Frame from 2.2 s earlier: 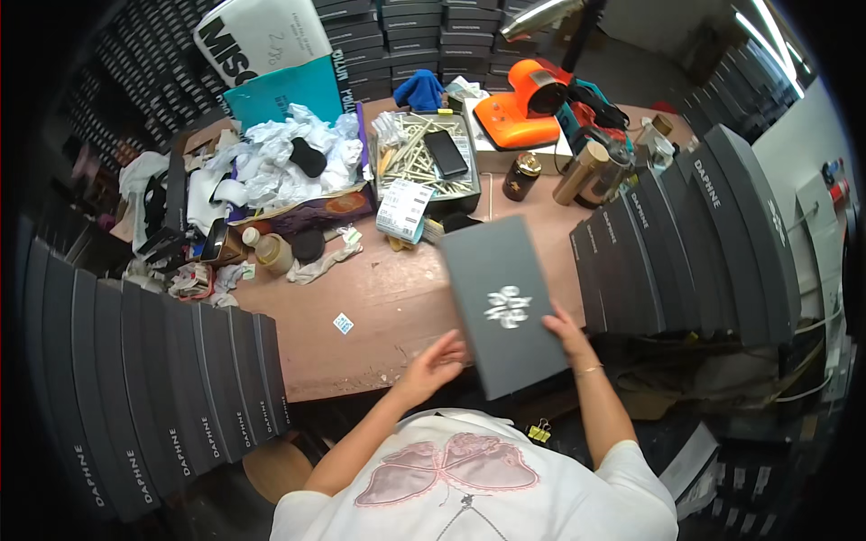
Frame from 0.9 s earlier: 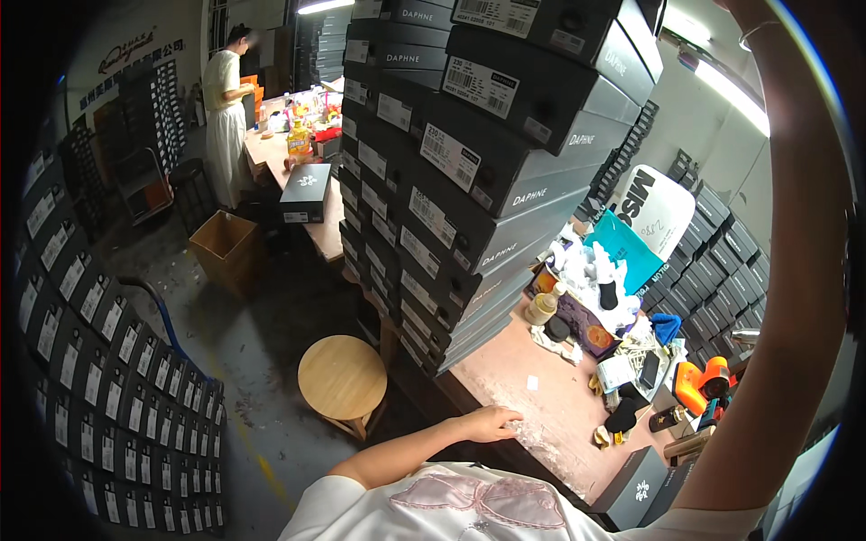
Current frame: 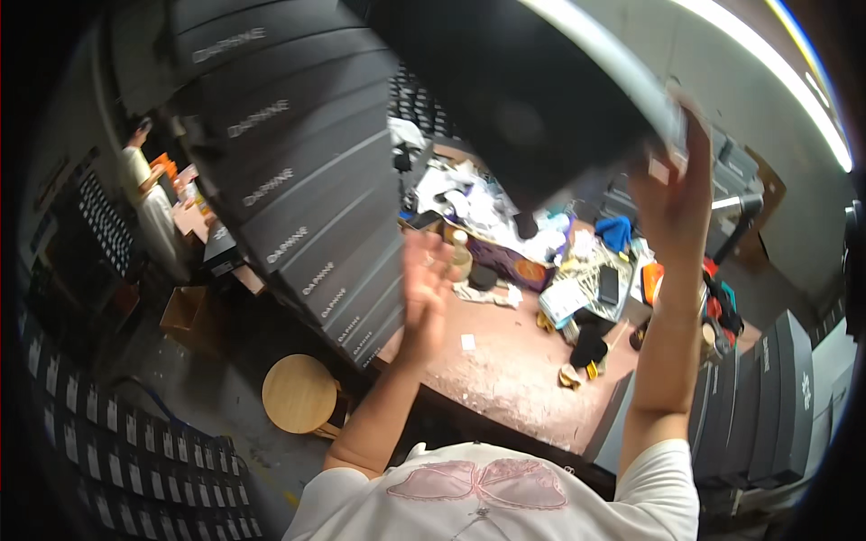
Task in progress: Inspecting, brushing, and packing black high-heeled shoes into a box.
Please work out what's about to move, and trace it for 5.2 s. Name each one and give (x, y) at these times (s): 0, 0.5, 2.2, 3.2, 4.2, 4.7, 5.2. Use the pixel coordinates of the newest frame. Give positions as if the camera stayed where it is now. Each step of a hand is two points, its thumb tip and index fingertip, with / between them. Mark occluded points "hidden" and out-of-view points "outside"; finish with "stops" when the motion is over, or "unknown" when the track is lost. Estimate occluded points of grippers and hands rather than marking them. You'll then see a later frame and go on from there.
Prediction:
dark grey shoebox base: (521, 101) (468, 357) (519, 319) stops
dark grey shoebox lid with white interior: (582, 47) (472, 334) (525, 302) stops
white barcode sticker: hidden hidden hidden (570, 295) (646, 274) (578, 259) (578, 279)
left hand: (420, 292)/(421, 240) (438, 338)/(461, 337) (545, 285)/(542, 285) (558, 295)/(562, 299) (586, 277)/(578, 264) (561, 260)/(564, 255) (497, 270)/(507, 255)
right hand: (625, 162)/(658, 101) (508, 359)/(509, 326) (564, 314)/(562, 317) (571, 305)/(583, 294) (652, 285)/(654, 285) (591, 270)/(597, 263) (594, 277)/(598, 275)

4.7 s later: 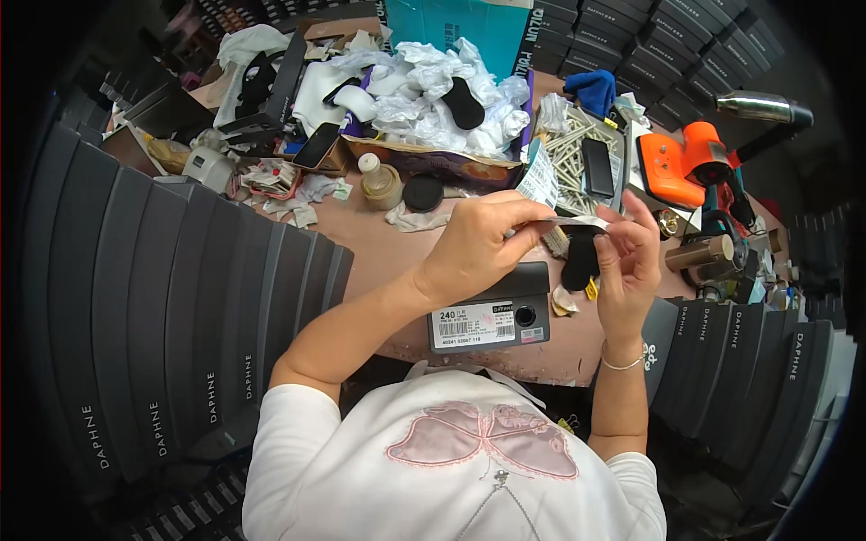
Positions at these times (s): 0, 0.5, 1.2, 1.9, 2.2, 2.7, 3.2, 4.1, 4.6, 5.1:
dark grey shoebox base: (490, 314) (490, 314) (484, 321) (482, 321) (482, 317) (483, 315) (467, 352) (475, 318) stops
dark grey shoebox lid with white interior: (501, 279) (501, 279) (490, 285) (487, 286) (486, 284) (484, 280) (471, 308) (383, 306) (378, 312) (378, 312)
white barcode sticker: (574, 220) (577, 264) (476, 333) (474, 332) (472, 331) (470, 326) (459, 376) hidden hidden hidden
white tissue shoe wrapper: hidden hidden hidden hidden hidden hidden hidden (480, 302) (493, 304) (497, 319)
left hand: (544, 229)/(548, 217) (428, 298)/(439, 247) (451, 364)/(463, 284) (456, 351)/(466, 285) (455, 347)/(462, 280) (454, 341)/(457, 274) (387, 321)/(432, 297) (356, 327)/(336, 294) (456, 335)/(459, 328) (462, 333)/(461, 326)
right hand: (599, 236)/(610, 225) (607, 263)/(614, 257) (496, 323)/(512, 318) (493, 324)/(510, 318) (489, 321)/(507, 312) (484, 324)/(503, 301) (508, 356)/(544, 304) (482, 332)/(489, 306) (505, 277)/(503, 259) (504, 297)/(515, 270)

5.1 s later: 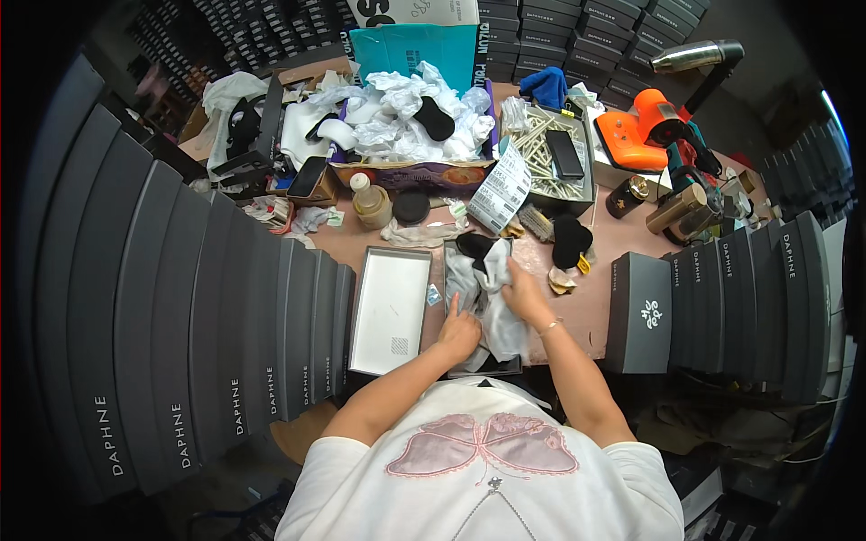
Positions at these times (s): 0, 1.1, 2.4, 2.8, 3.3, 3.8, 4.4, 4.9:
black pointed high-heeled shoe: (492, 277) (509, 273) (449, 344) (453, 343) (457, 346) (434, 331) (434, 348) (427, 337)
white tissue shoe wrapper: (502, 304) (369, 265) (388, 301) stops
left hand: (472, 330)/(469, 325) (356, 301)/(340, 289) (447, 340)/(458, 338) (451, 342)/(452, 333) (458, 346)/(454, 330) (427, 325)/(434, 325) (425, 333)/(425, 328) (429, 315)/(425, 312)
right hand: (504, 284)/(509, 258) (549, 281)/(549, 271) (448, 317)/(449, 311) (446, 311)/(451, 306) (447, 312)/(450, 309) (456, 327)/(452, 311) (446, 350)/(441, 344) (491, 307)/(487, 278)

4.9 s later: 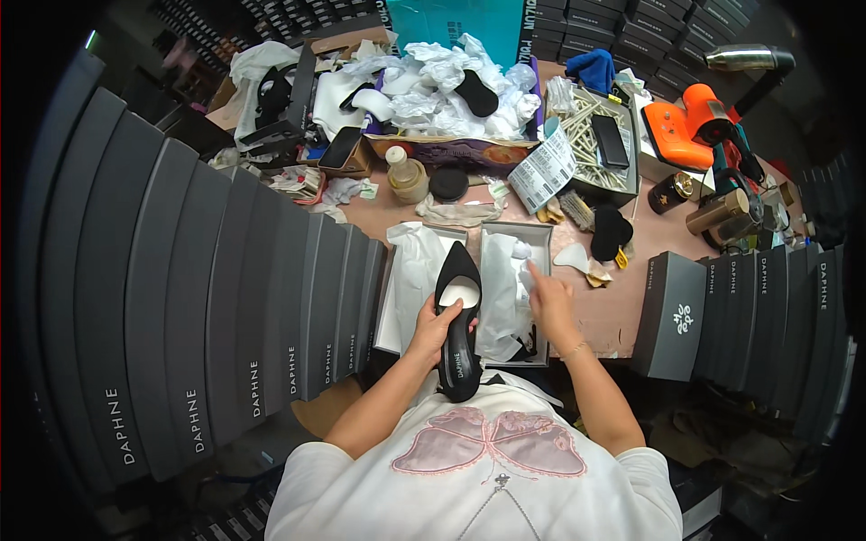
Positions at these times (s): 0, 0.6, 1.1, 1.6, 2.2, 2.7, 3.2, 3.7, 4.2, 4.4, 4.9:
black pointed high-heeled shoe: (457, 321) (472, 321) (455, 327) (466, 326) (478, 327) (480, 326) (442, 283) (401, 264) stops
black pointed high-heeled shoe: hidden hidden hidden hidden hidden hidden hidden (492, 296) (535, 277) (500, 276) (489, 307)
white tissue shoe wrapper: (501, 295) (501, 295) (501, 295) (501, 295) (501, 295) (501, 295) (501, 295) (505, 290) (427, 252) (429, 267) (429, 267)
crumpled white paper wad: (524, 268) (524, 268) (522, 267) (482, 303) (477, 301) (463, 276) (449, 253) hidden hidden hidden hidden
left hand: (462, 298)/(458, 294) (473, 300)/(467, 291) (454, 308)/(448, 302) (456, 308)/(453, 301) (469, 320)/(466, 297) (470, 320)/(468, 299) (437, 275)/(425, 245) (469, 241)/(487, 248) (451, 265)/(445, 232) (486, 284)/(487, 271) (476, 296)/(493, 295)
right hand: (526, 295)/(525, 265) (484, 302)/(475, 282) (517, 283)/(519, 261) (499, 312)/(494, 291) (480, 320)/(475, 304) (479, 303)/(481, 284) (495, 313)/(508, 283) (510, 363)/(511, 347) (535, 334)/(540, 315) (482, 358)/(486, 338) (577, 261)/(572, 242)

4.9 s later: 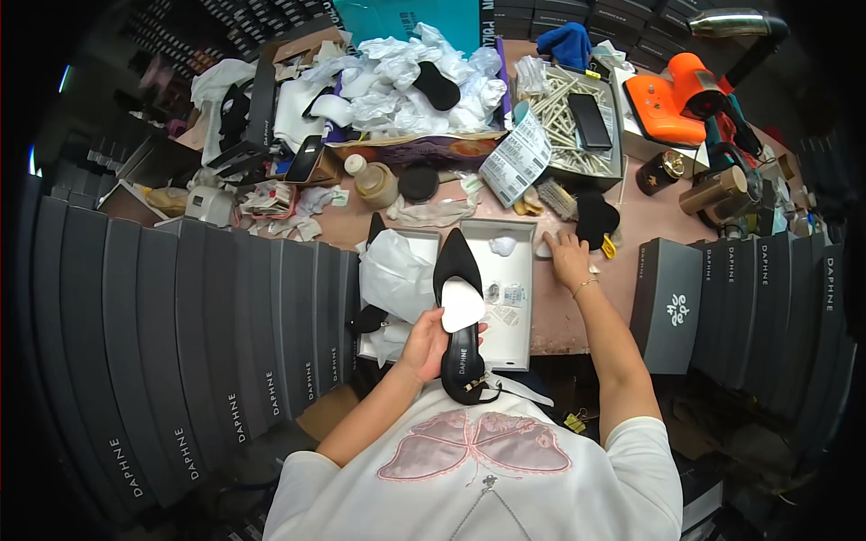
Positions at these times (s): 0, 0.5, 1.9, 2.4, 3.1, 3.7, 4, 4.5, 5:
black pointed high-heeled shoe: (460, 316) (459, 307) (460, 318) (464, 329) (460, 334) (486, 325) (505, 322) (476, 295) (484, 303)
crumpled white paper wad: (502, 246) (502, 246) (502, 246) (502, 246) (502, 242) (480, 298) (502, 286) hidden hidden
flat white toe insert: (547, 243) (476, 293) (454, 295) (460, 304) hidden hidden hidden hidden hidden
flat white toe insert: hidden (551, 235) (551, 235) (548, 241) (449, 307) hidden hidden hidden hidden
black oval sponge: (590, 220) (590, 220) (590, 220) (590, 220) (590, 220) (590, 220) (590, 220) (591, 221) (545, 210)
left hand: (444, 307)/(465, 302) (441, 302)/(457, 296) (437, 296)/(473, 308) (439, 305)/(477, 313) (436, 313)/(478, 328) (464, 307)/(499, 308) (506, 312)/(519, 325) (434, 262)/(495, 278) (454, 266)/(505, 285)
right hand: (557, 252)/(549, 232) (480, 313)/(494, 310) (565, 271)/(566, 270) (557, 245)/(559, 237) (501, 259)/(497, 240) (485, 313)/(488, 297) (502, 287)/(513, 257) (585, 232)/(620, 204) (565, 257)/(566, 248)

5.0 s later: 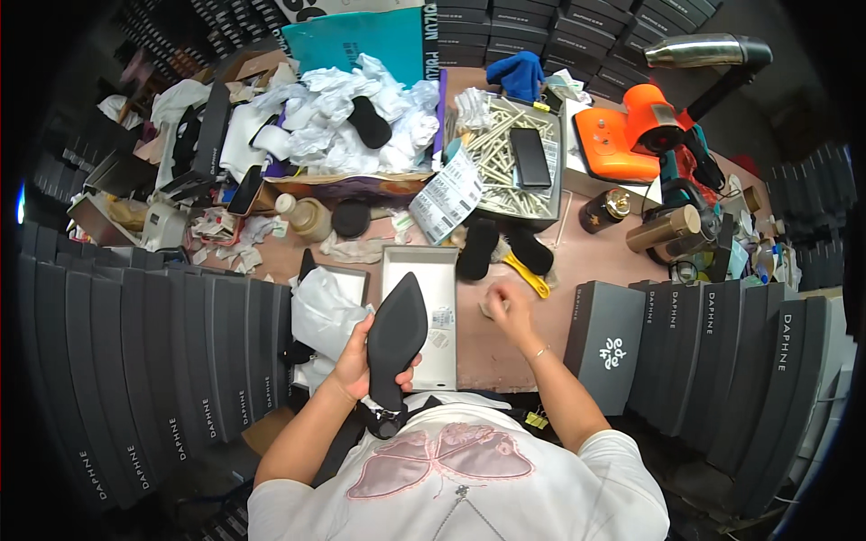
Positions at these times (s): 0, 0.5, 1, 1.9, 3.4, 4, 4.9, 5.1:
black pointed high-heeled shoe: (300, 311) (300, 311) (300, 311) (300, 311) (300, 311) (309, 302) (368, 355) (361, 338)
black pointed high-heeled shoe: (394, 349) (411, 368) (362, 387) (350, 412) (342, 339) (375, 329) stops
white tissue shoe wrapper: (317, 372) (317, 372) (317, 372) (317, 372) (317, 372) (333, 366) (366, 407) (349, 402)
white tissue shoe wrapper: (327, 312) (327, 312) (327, 312) (327, 312) (327, 312) (327, 312) (319, 301) (314, 298)
black oval sponge: (476, 252) (480, 242) (473, 281) (459, 281) (439, 371) (335, 386) (406, 286) (369, 329)
left hand: (367, 312)/(416, 333) (389, 323)/(428, 330) (369, 324)/(419, 329) (357, 340)/(409, 360) (378, 311)/(396, 320) (326, 325)/(318, 319) (374, 400)/(380, 387) (364, 381)/(363, 367)
right hand: (494, 300)/(495, 291) (479, 252)/(493, 231) (480, 273)/(486, 257) (480, 300)/(472, 271) (460, 384)/(448, 361) (360, 398)/(334, 378) (430, 310)/(413, 289) (426, 311)/(405, 290)

